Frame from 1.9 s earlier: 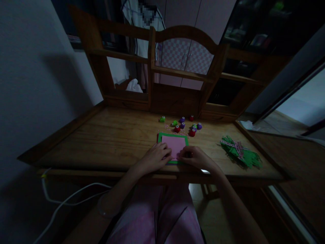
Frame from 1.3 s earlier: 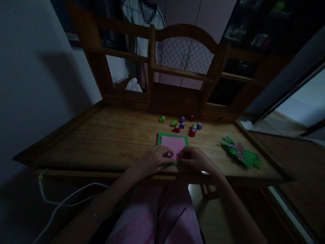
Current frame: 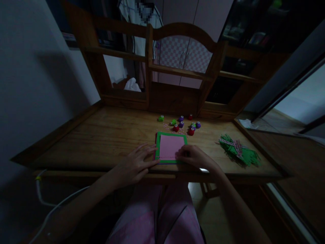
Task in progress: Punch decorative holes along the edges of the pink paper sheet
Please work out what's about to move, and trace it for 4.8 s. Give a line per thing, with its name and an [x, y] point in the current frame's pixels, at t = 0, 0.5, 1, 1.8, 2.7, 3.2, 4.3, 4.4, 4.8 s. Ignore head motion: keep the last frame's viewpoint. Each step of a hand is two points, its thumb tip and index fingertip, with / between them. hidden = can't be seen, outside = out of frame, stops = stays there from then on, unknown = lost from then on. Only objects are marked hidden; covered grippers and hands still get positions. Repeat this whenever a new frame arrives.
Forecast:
left hand: [146, 168]/[161, 162] [169, 173]/[175, 161] [167, 172]/[174, 159] [176, 158]/[173, 156] [176, 158]/[175, 152] [178, 158]/[175, 151] [165, 157]/[165, 150] [165, 158]/[171, 152] [173, 170]/[184, 161]
right hand: [179, 157]/[181, 157] [179, 156]/[179, 156] [181, 172]/[172, 159] [182, 158]/[183, 159] [181, 158]/[182, 158] [184, 170]/[175, 161] [192, 171]/[185, 161] stops

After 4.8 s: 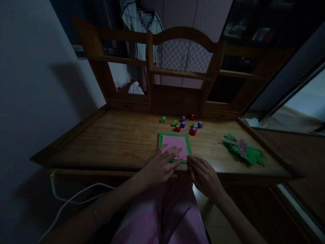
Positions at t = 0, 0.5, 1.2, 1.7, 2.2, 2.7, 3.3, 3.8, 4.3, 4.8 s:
left hand: [174, 169]/[185, 161] [156, 168]/[168, 160] [153, 171]/[161, 164] [170, 175]/[176, 159] [159, 171]/[168, 160] [151, 170]/[162, 160] [174, 170]/[184, 161] [154, 169]/[166, 160] [151, 148]/[153, 146] [163, 150]/[167, 147]
right hand: [193, 170]/[186, 160] [193, 170]/[187, 159] [193, 170]/[186, 160] [182, 170]/[174, 159] [195, 169]/[188, 160] [196, 170]/[190, 161] [198, 171]/[190, 161] [197, 171]/[190, 162] [196, 159]/[197, 150] [167, 158]/[167, 153]

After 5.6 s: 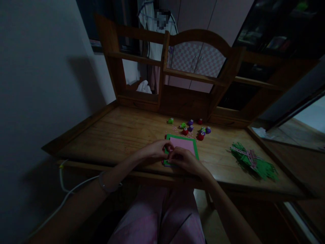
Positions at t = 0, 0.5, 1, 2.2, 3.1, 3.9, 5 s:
punched pink paper strip: hidden hidden [171, 155] [177, 158] [184, 164] [197, 175] [193, 165]
left hand: [169, 159]/[174, 150] [170, 159]/[174, 150] [170, 160]/[174, 150] [172, 161]/[174, 149] [174, 170]/[183, 162] [182, 176]/[187, 162] [184, 174]/[189, 160]
right hand: [170, 162]/[170, 161] [170, 161]/[169, 160] [174, 166]/[173, 166] [179, 163]/[178, 164] [186, 165]/[183, 161] [194, 169]/[189, 163] [193, 167]/[191, 167]

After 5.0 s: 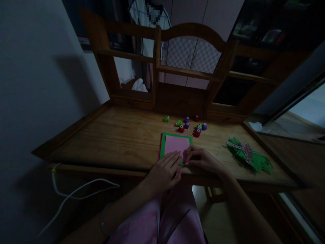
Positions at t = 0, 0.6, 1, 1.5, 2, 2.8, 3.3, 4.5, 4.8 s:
pink paper sheet: [177, 146] [177, 147] [178, 148] [178, 148] [178, 146] [190, 166] [183, 170] [185, 114] [180, 116]
punched pink paper strip: [187, 163] [192, 171] [199, 179] [239, 150] [250, 154] [247, 153] stops
left hand: [180, 172]/[185, 157] [183, 173]/[185, 157] [183, 173]/[186, 157] [184, 165]/[184, 160] [183, 163]/[184, 160] [184, 186]/[182, 169] [169, 173]/[170, 176] [174, 104]/[174, 109] [176, 114]/[174, 116]
right hand: [188, 164]/[187, 164] [192, 165]/[189, 163] [199, 167]/[197, 168] [247, 150]/[244, 148] [253, 152]/[255, 151] [204, 160]/[197, 162] [199, 162]/[193, 167] [197, 119]/[194, 123] [191, 118]/[188, 122]

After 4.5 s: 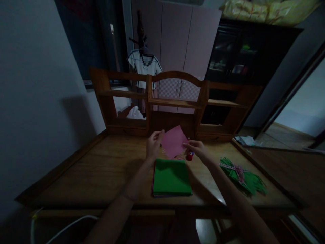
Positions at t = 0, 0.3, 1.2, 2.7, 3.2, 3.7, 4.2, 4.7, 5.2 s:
pink paper sheet: [174, 142] [171, 142] [168, 141] [166, 136] [175, 138] stops
red craft punch: [189, 157] [189, 156] [189, 154] [189, 143] [190, 142] [191, 143] [190, 144] [190, 144] [192, 143]
left hand: [163, 134]/[164, 137] [167, 140]/[166, 141] [165, 139]/[164, 147] [171, 145]/[169, 147] [171, 143]/[170, 149] [170, 143]/[170, 148] stops
right hand: [185, 145]/[184, 149] [180, 144]/[179, 147] [188, 142]/[187, 144] [188, 143]/[188, 142] stops

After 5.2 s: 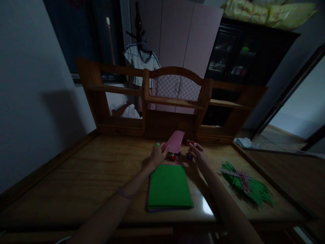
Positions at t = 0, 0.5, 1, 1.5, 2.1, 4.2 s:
right hand: [191, 145]/[190, 144] [194, 142]/[191, 142] [197, 140]/[193, 143] unknown

